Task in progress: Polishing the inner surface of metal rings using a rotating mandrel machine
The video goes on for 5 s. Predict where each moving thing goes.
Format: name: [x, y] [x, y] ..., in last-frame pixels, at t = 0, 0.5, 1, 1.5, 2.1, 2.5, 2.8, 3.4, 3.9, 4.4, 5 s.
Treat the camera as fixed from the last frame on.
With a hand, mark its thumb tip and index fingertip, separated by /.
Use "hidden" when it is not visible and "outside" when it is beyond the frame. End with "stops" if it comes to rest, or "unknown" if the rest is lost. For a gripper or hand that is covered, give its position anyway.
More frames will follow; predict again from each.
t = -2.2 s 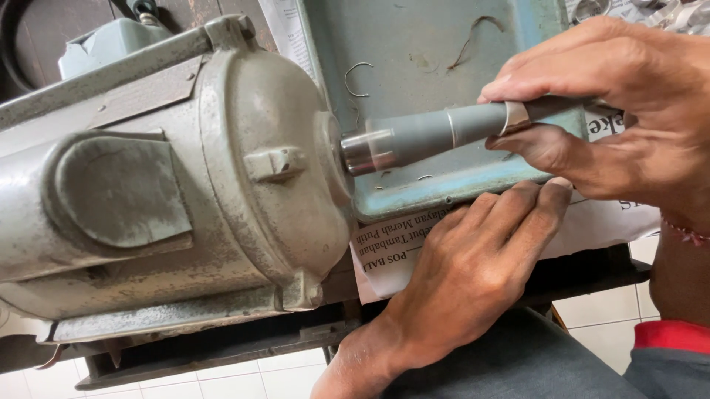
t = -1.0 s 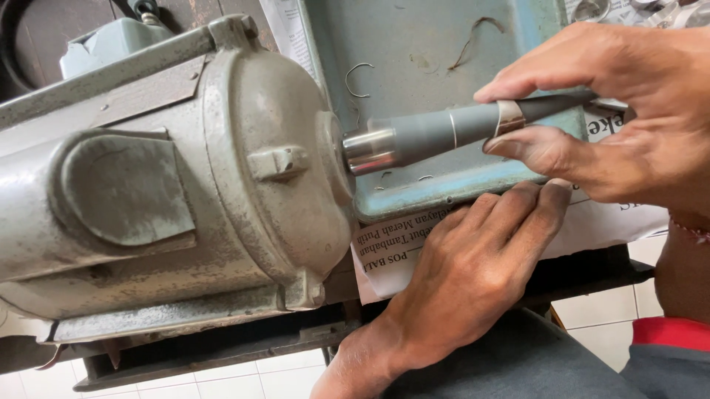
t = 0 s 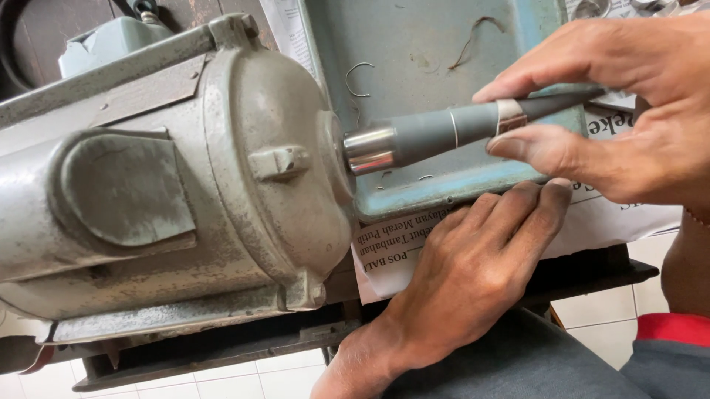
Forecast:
wide silver ring: [510, 115] [501, 118] [497, 116] hidden hidden hidden [628, 90] [631, 132] [655, 100] [667, 89] [628, 102]
left hand: [539, 217]/[558, 187] [534, 209]/[559, 184] [538, 212]/[563, 190] [528, 225]/[553, 209] [535, 217]/[562, 190] [537, 216]/[563, 192] [538, 213]/[564, 189] [526, 211]/[568, 187] stops
right hand: [497, 136]/[500, 91] [528, 101]/[514, 81] [513, 106]/[484, 82] [485, 160]/[493, 81] [568, 148]/[522, 117] [512, 154]/[508, 71] [575, 120]/[583, 69] [607, 158]/[634, 112] [654, 122]/[662, 73] [691, 103]/[664, 63] [639, 132]/[646, 74]

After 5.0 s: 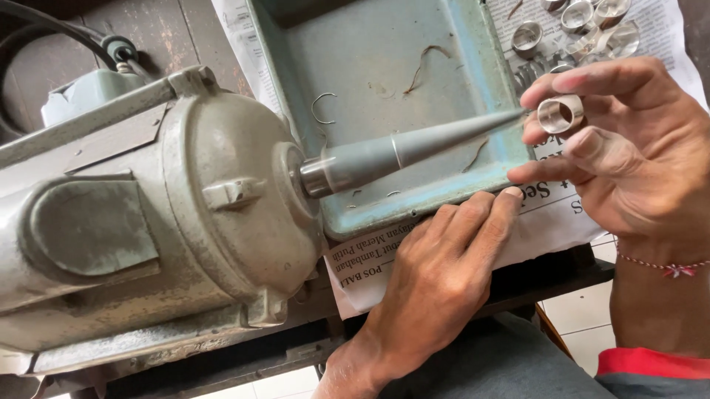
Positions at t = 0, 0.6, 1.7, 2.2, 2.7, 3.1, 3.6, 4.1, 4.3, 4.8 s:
wide silver ring: [560, 114] [527, 113] [480, 130] [473, 130] [473, 128] [473, 129] [473, 130] [544, 110] [660, 49] [610, 42]
left hand: [479, 221]/[511, 191] [484, 221]/[513, 194] [500, 218]/[515, 190] [496, 216]/[513, 191] [498, 218]/[513, 191] [498, 221]/[514, 191] [497, 219]/[512, 191] [490, 218]/[514, 187] [499, 214]/[517, 188] [491, 221]/[524, 192]
right hand: [572, 140]/[572, 89] [494, 142]/[520, 101] [479, 150]/[482, 103] [459, 153]/[473, 104] [463, 155]/[470, 107] [463, 154]/[465, 109] [459, 155]/[467, 110] [528, 126]/[539, 99] [640, 57]/[658, 34] [589, 52]/[612, 12]

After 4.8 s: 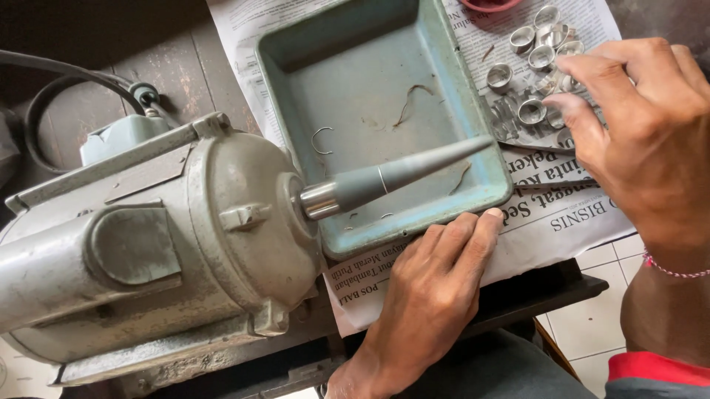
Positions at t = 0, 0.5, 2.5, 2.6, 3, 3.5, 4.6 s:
wide silver ring: hidden hidden hidden [528, 30] [584, 40] [508, 120] [440, 169]
left hand: [468, 239]/[496, 213] [469, 236]/[490, 216] [477, 242]/[495, 228] [476, 240]/[495, 229] [474, 238]/[495, 225] [478, 237]/[490, 222] [484, 241]/[486, 232]
right hand: [550, 89]/[564, 57] [542, 86]/[547, 60] unknown

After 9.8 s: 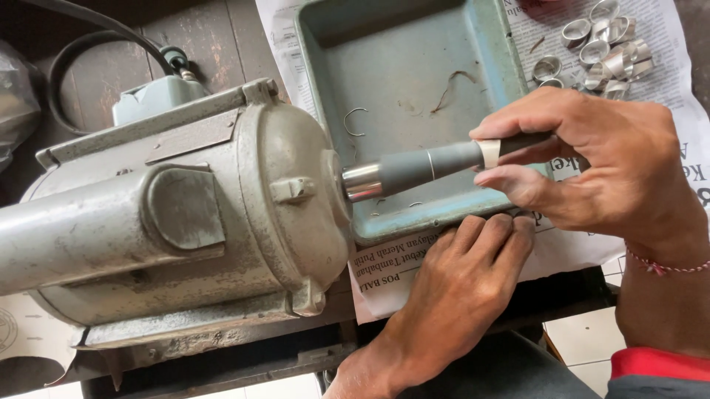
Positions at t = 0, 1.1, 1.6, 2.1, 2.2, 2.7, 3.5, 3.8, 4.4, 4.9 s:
wide silver ring: [489, 153] [502, 152] [496, 152] [499, 149] [500, 149] [506, 148] [507, 154] [501, 155] [498, 147] [508, 152]
right hand: [480, 176]/[489, 128] [489, 173]/[498, 124] [485, 172]/[488, 127] [487, 159]/[482, 143] [487, 158]/[481, 145] [491, 170]/[493, 137] [493, 174]/[507, 131] [488, 167]/[499, 129] [488, 155]/[498, 131] [504, 165]/[510, 131]

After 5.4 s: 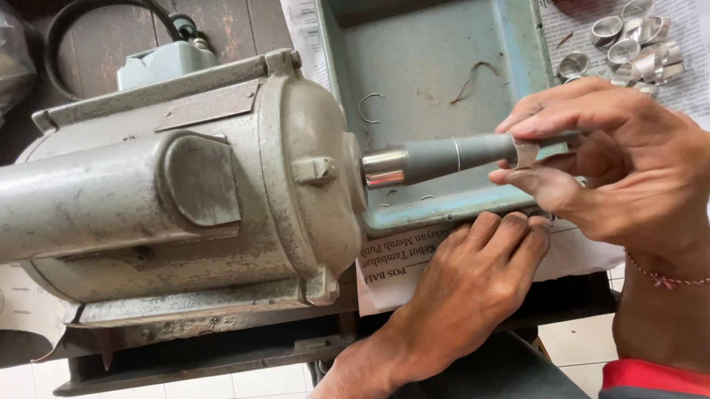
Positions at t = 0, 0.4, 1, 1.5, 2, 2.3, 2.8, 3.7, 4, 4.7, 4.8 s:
wide silver ring: [525, 153] [521, 152] [521, 148] [521, 150] [522, 150] [541, 138] [540, 145] [537, 145] [536, 140] [556, 126] [566, 127]
left hand: [531, 238]/[540, 224] [534, 237]/[540, 227] [526, 239]/[534, 238] [526, 240]/[538, 227] [528, 238]/[537, 229] [526, 239]/[539, 224] [524, 241]/[539, 221] [535, 238]/[542, 225] [535, 242]/[559, 225] [541, 248]/[547, 207] [542, 247]/[549, 209]
right hand: [506, 173]/[533, 128] [506, 171]/[525, 126] [508, 163]/[516, 126] [515, 150]/[509, 135] [519, 146]/[508, 136] [537, 153]/[532, 123] [526, 164]/[524, 144] [515, 158]/[526, 128] [517, 159]/[537, 117] [548, 139]/[555, 109] [561, 138]/[575, 108]

